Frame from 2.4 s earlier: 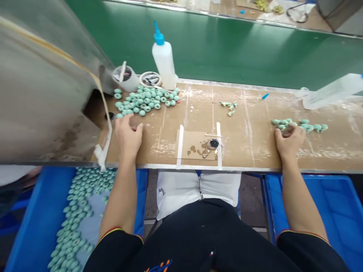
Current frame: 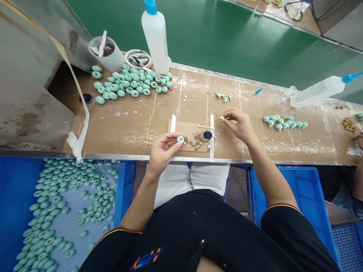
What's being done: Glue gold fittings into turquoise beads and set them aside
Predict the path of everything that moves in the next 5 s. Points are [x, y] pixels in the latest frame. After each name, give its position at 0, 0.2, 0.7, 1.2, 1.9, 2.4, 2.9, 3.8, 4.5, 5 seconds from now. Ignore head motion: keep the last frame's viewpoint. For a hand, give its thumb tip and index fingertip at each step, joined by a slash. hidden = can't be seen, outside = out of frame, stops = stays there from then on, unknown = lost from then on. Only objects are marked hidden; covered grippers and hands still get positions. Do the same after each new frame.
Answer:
turquoise bead: [180, 139] [179, 139] [179, 140] [179, 141] [188, 146] [190, 150] [192, 151] [197, 159] [198, 155] [205, 151]
small gold fitting: [222, 118] [219, 127] [210, 134] [210, 135] [201, 143] [197, 147] [199, 150] [200, 159] [200, 155] [205, 153]
left hand: [184, 143]/[180, 137] [185, 144]/[181, 135] [184, 144]/[182, 137] [185, 146]/[183, 138] [193, 151]/[192, 142] [195, 153]/[194, 146] [196, 154]/[196, 147] [202, 164]/[201, 156] [205, 160]/[202, 154] [207, 152]/[198, 149]
right hand: [221, 120]/[221, 120] [218, 129]/[217, 129] [210, 136]/[206, 137] [209, 137]/[205, 138] [198, 145]/[196, 144] [193, 150]/[192, 150] [196, 152]/[197, 155] [199, 162]/[199, 162] [199, 158]/[200, 158] [201, 157]/[200, 151]

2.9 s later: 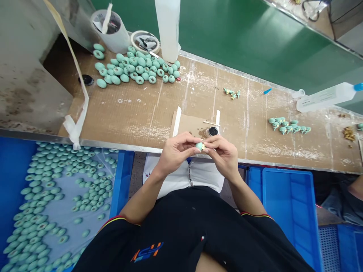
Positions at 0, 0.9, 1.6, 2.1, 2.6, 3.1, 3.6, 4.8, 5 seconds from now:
turquoise bead: [199, 146] [204, 154] [206, 151] [212, 147] [270, 131] [273, 129] stops
small gold fitting: [203, 146] [203, 156] [203, 152] [208, 150] [233, 144] [255, 139] [275, 134] stops
turquoise bead: hidden hidden hidden hidden hidden hidden [157, 86] [171, 133] [173, 134]
small gold fitting: hidden hidden hidden hidden hidden hidden [232, 97] [228, 117] [227, 116]
left hand: [203, 150]/[203, 143] [208, 161]/[207, 152] [211, 156]/[208, 151] [214, 148]/[203, 145] [179, 130]/[177, 132] [151, 89]/[153, 87] [159, 90]/[161, 87] [175, 136]/[172, 129] [177, 138]/[173, 131]
right hand: [202, 148]/[202, 151] [205, 158]/[205, 158] [204, 154]/[206, 154] [207, 153]/[206, 147] [265, 129]/[271, 124] [268, 127]/[279, 126] [251, 112]/[257, 105] [227, 118]/[229, 117] [227, 114]/[226, 116]

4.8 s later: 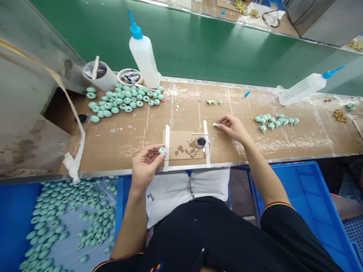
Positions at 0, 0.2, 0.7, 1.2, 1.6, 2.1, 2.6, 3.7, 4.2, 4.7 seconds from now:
turquoise bead: [162, 151] [164, 152] [169, 153] [171, 152] [171, 153] [171, 153] [184, 152] [186, 157] [187, 163] [188, 162]
small gold fitting: [216, 125] [214, 124] [217, 130] [205, 142] [203, 143] [203, 141] [190, 150] [190, 157] [189, 161] [191, 163]
left hand: [166, 153]/[162, 147] [168, 155]/[165, 148] [173, 155]/[170, 149] [174, 155]/[174, 149] [174, 155]/[174, 149] [176, 156]/[174, 150] [186, 156]/[185, 148] [190, 163]/[187, 154] [190, 166]/[190, 163] [193, 168]/[190, 160]
right hand: [215, 125]/[217, 124] [215, 122]/[214, 123] [216, 131]/[214, 131] [207, 143]/[204, 145] [205, 144]/[202, 146] [205, 142]/[202, 143] [191, 151]/[189, 151] [190, 159]/[188, 158] [189, 162]/[190, 166] [194, 164]/[191, 167]

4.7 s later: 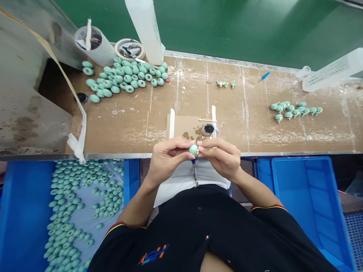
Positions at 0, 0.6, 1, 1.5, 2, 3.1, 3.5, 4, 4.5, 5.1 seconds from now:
turquoise bead: [193, 150] [190, 152] [195, 149] [201, 157] [198, 149] [202, 147] [203, 151] [205, 154] [197, 149] [233, 131]
small gold fitting: [197, 151] [193, 153] [200, 148] [205, 155] [200, 148] [207, 148] [208, 151] [208, 152] [202, 149] [237, 132]
left hand: [199, 156]/[196, 147] [198, 158]/[191, 156] [198, 156]/[198, 149] [204, 159]/[201, 163] [199, 152]/[196, 156] [207, 146]/[200, 147] [207, 156]/[205, 150] [210, 159]/[203, 160] [199, 149]/[197, 146] [188, 143]/[187, 144]
right hand: [200, 152]/[197, 155] [197, 152]/[193, 159] [196, 152]/[198, 143] [198, 159]/[206, 159] [195, 153]/[199, 150] [200, 155]/[199, 146] [205, 156]/[207, 151] [205, 159]/[210, 152] [196, 159]/[197, 149] [233, 133]/[234, 131]

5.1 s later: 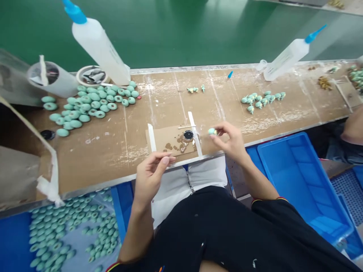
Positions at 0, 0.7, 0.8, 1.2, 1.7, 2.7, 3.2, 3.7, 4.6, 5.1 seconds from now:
turquoise bead: [212, 132] [265, 112] [268, 112] [268, 113] [268, 113] [257, 114] [258, 113] [258, 112] [258, 111] [259, 109]
turquoise bead: hidden hidden hidden [79, 117] [62, 119] [115, 134] [120, 130] [120, 130] [118, 131] [112, 139]
right hand: [211, 135]/[212, 132] [260, 109]/[260, 110] [267, 108]/[264, 110] [274, 106]/[266, 111] [271, 109]/[267, 111] [259, 111]/[263, 108] [262, 110]/[263, 108] [260, 110]/[261, 109] [257, 111]/[259, 110] [253, 105]/[252, 104]

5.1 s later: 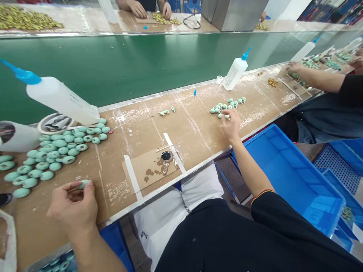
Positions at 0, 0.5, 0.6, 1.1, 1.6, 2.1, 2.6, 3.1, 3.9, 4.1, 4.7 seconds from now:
turquoise bead: [83, 184] [89, 201] [97, 201] [121, 187] [126, 183] [131, 184] [129, 187] [129, 188] [136, 184] [140, 182] [148, 184]
small gold fitting: [162, 114] [162, 114] [161, 115] [175, 130] [179, 133] [172, 144] [166, 158] [164, 160] [151, 167] [142, 182] [148, 184]
left hand: [92, 181]/[81, 184] [100, 196]/[89, 195] [101, 201]/[98, 196] [128, 188]/[125, 181] [134, 183]/[132, 178] [135, 184]/[137, 180] [135, 186]/[134, 182] [133, 186]/[135, 182] [140, 184]/[143, 176] [145, 183]/[146, 175] [160, 185]/[154, 180]
right hand: [220, 115]/[219, 113] [168, 116]/[163, 113] [164, 117]/[161, 115] [177, 131]/[174, 132] [181, 133]/[181, 133] [174, 143]/[177, 142] [171, 154]/[169, 156] [170, 157]/[170, 159] [158, 163]/[159, 163] [150, 178]/[152, 177] [154, 182]/[159, 183]

